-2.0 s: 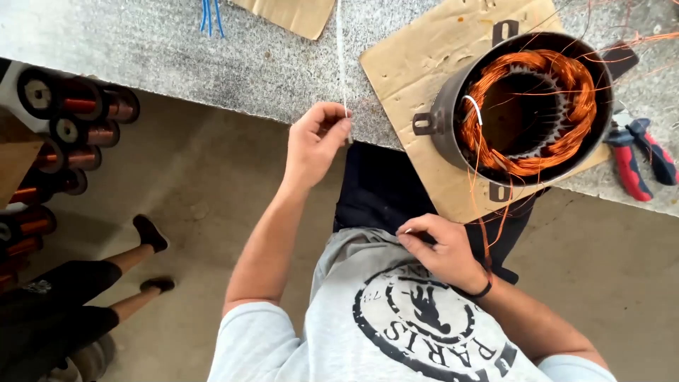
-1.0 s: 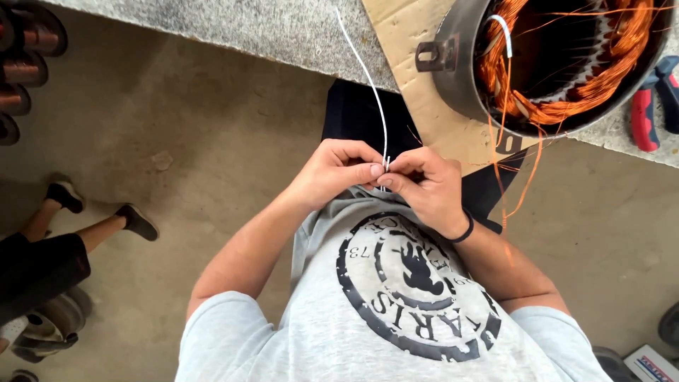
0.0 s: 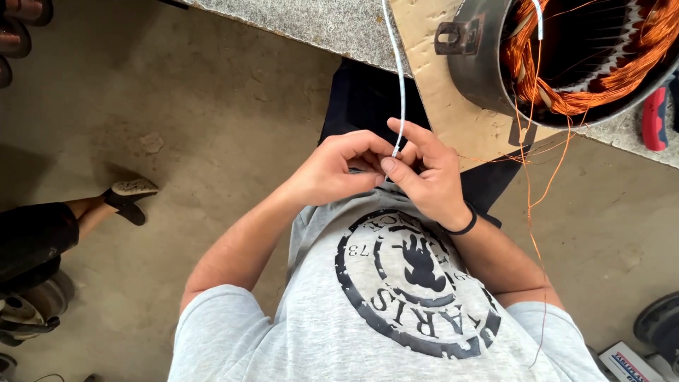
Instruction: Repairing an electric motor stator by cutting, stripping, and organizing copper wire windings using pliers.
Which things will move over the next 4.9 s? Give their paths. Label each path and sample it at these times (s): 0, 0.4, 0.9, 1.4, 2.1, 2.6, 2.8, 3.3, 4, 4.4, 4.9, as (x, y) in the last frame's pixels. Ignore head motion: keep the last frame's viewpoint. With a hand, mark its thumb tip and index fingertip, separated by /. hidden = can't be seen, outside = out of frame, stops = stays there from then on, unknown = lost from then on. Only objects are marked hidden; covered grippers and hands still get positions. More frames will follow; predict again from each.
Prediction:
red and blue cutting pliers: (660, 108) (660, 108) (660, 108) (660, 108) (660, 108) (672, 89) (672, 132) (383, 179) (354, 153) (344, 139) (341, 121)
long white insulating sleeve: (401, 83) (404, 84) (395, 89) (379, 82) (373, 65) (374, 62) (379, 74) (371, 89) (353, 142) (332, 97) (321, 68)
short white sleeve pieces: (392, 164) (392, 160) (385, 170) (381, 158) (372, 145) (374, 144) (374, 145) (347, 164) (314, 187) (295, 156) (285, 132)
left hand: (383, 174)/(395, 158) (390, 179)/(395, 160) (388, 170)/(391, 162) (386, 161)/(388, 153) (378, 149)/(377, 145) (379, 149)/(375, 149) (383, 154)/(372, 155) (352, 167)/(348, 168) (321, 187)/(317, 187) (284, 163)/(290, 170) (276, 141)/(275, 149)
right hand: (386, 162)/(395, 122) (387, 159)/(385, 133) (396, 139)/(385, 137) (385, 142)/(379, 126) (478, 238)/(461, 220) (651, 106)/outside (668, 145)/(677, 123) (379, 202)/(365, 176) (339, 158)/(326, 130) (340, 150)/(320, 129) (333, 141)/(320, 121)

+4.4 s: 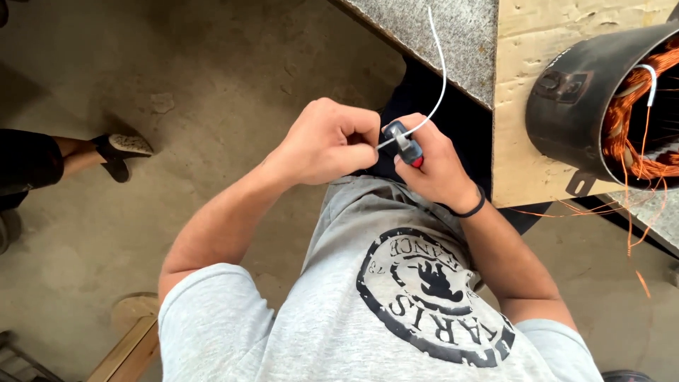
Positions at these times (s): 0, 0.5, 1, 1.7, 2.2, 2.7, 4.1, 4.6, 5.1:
red and blue cutting pliers: (405, 145) (410, 127) (412, 126) (419, 99) (421, 84) (413, 114) (531, 237) outside outside
long white insulating sleeve: (438, 101) (446, 71) (456, 70) (467, 54) (478, 23) outside outside outside (490, 86)
short white sleeve pieces: (379, 146) (384, 121) (385, 116) (399, 84) (401, 57) (425, 31) (451, 65) (438, 68) (451, 142)
left hand: (365, 150)/(371, 158) (371, 127)/(369, 134) (370, 119)/(369, 128) (389, 92)/(381, 94) (403, 60)/(394, 61) (434, 27)/(426, 31) (425, 67)/(427, 71) (389, 72)/(408, 81) (445, 149)/(446, 146)
right hand: (401, 155)/(392, 130) (401, 144)/(398, 121) (407, 147)/(399, 125) (409, 131)/(401, 107) (391, 124)/(393, 101) (390, 159)/(384, 108) (500, 254)/(491, 224) (661, 192)/outside (464, 239)/(463, 227)

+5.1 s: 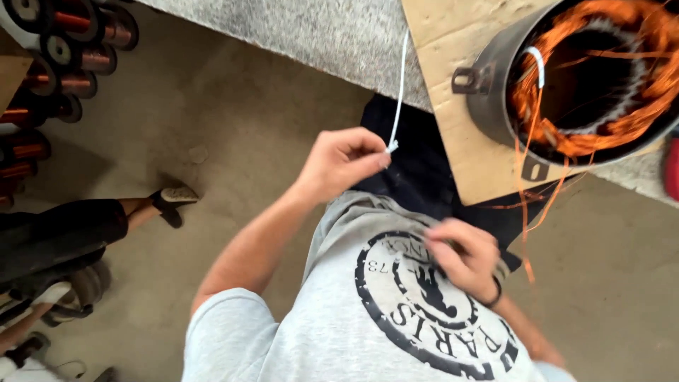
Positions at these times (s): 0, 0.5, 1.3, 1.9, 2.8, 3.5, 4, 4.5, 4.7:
long white insulating sleeve: (401, 93) (423, 141) (420, 125) (426, 129) (424, 122) (422, 120) (425, 130) (416, 119) (417, 120)
short white sleeve pieces: (389, 150) (376, 185) (377, 177) (377, 176) (377, 173) (378, 171) (378, 171) (377, 166) (375, 164)
left hand: (386, 156)/(385, 154) (377, 191)/(377, 188) (377, 183)/(377, 176) (378, 181)/(379, 174) (378, 179)/(378, 172) (379, 178)/(380, 171) (380, 178)/(382, 170) (377, 174)/(378, 168) (374, 171)/(376, 165)
right hand: (430, 239)/(428, 227) (389, 167)/(387, 165) (387, 156)/(387, 147) (388, 159)/(385, 155) (384, 158)/(383, 160) (384, 160)/(381, 149) (386, 164)/(388, 155) (382, 163)/(382, 148) (385, 173)/(389, 141)

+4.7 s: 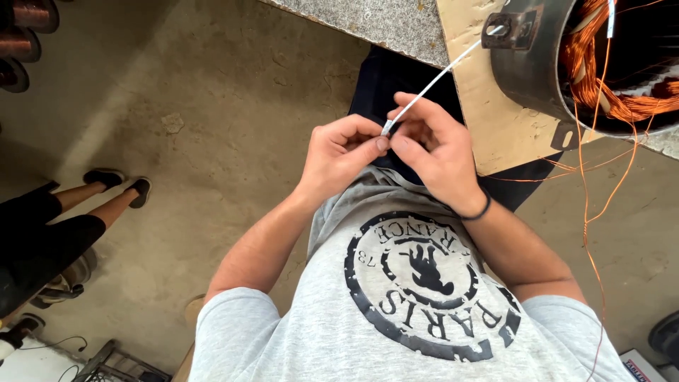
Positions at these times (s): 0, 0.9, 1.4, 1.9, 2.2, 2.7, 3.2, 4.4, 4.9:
red and blue cutting pliers: hidden outside (374, 139) (356, 114) (355, 113) (355, 100) (353, 47) (403, 110) (574, 216)
long white insulating sleeve: (438, 76) outside (395, 30) (362, 107) (360, 111) (354, 96) (374, 10) (414, 32) (367, 50)
short white sleeve pieces: (385, 131) (379, 82) (316, 99) (306, 144) (304, 145) (303, 128) (305, 25) (386, 27) (360, 69)
left hand: (384, 139)/(386, 132) (387, 82)/(381, 84) (327, 102)/(323, 99) (311, 144)/(314, 143) (310, 145)/(314, 147) (308, 128)/(310, 131) (314, 25)/(298, 26) (337, 27)/(351, 44) (361, 80)/(359, 79)
right hand: (397, 141)/(402, 103) outside (373, 168)/(352, 137) (355, 131)/(326, 84) (352, 126)/(324, 84) (359, 111)/(329, 84) (349, 95)/(337, 74) (393, 150)/(380, 107) (555, 237)/(548, 207)

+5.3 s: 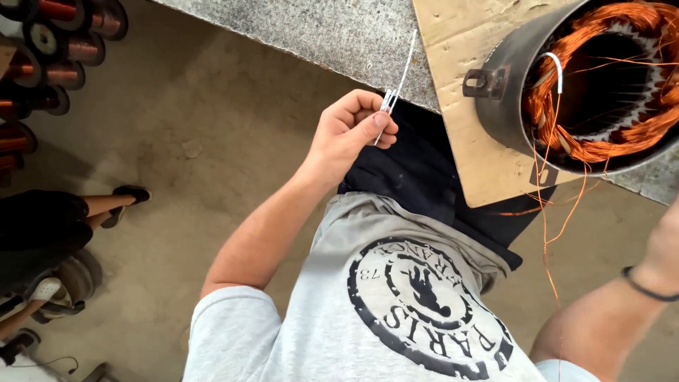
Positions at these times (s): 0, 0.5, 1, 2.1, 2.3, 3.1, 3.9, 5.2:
long white insulating sleeve: (399, 87) (422, 140) (411, 143) (387, 107) (395, 108) (420, 138) (421, 114) (421, 113)
short white sleeve pieces: (385, 106) (406, 153) (398, 151) (383, 127) (387, 128) (397, 148) (394, 138) (395, 140)
left hand: (384, 114)/(388, 111) (403, 161)/(406, 157) (398, 160)/(400, 158) (387, 135)/(391, 130) (388, 138)/(392, 131) (394, 158)/(397, 152) (395, 148)/(399, 144) (395, 150)/(400, 145)

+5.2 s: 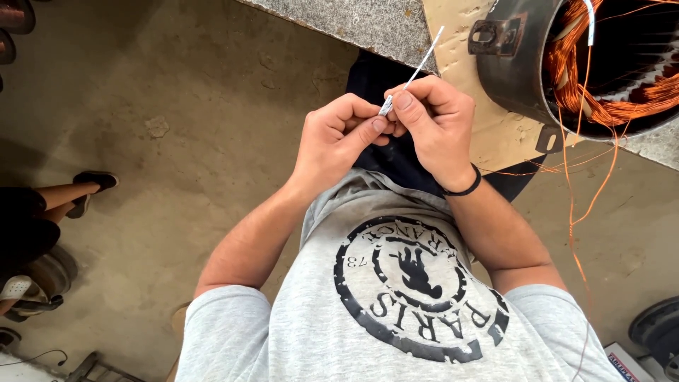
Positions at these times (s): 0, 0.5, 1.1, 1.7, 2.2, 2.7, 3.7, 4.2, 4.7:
red and blue cutting pliers: hidden outside outside (405, 170) (364, 105) (360, 101) (365, 72) (364, 75) (362, 85)
long white insulating sleeve: (414, 75) (410, 58) (397, 44) (375, 28) (356, 69) (356, 68) (376, 20) (394, 17) hidden
short white sleeve pieces: (385, 108) (385, 84) (372, 75) (344, 61) (316, 97) (318, 92) (340, 30) outside (402, 19)
left hand: (386, 120)/(391, 114) (386, 93)/(383, 96) (374, 84)/(373, 85) (342, 75)/(345, 78) (307, 111)/(311, 115) (307, 107)/(312, 112) (323, 49)/(323, 52) (359, 2)/(358, 21) (381, 18)/(378, 30)
right hand: (399, 91)/(393, 99) (579, 207)/(573, 198) outside/(666, 152) (392, 196)/(378, 164) (356, 123)/(350, 68) (357, 116)/(350, 64) (355, 115)/(344, 78) (352, 122)/(344, 79) (350, 121)/(344, 83)

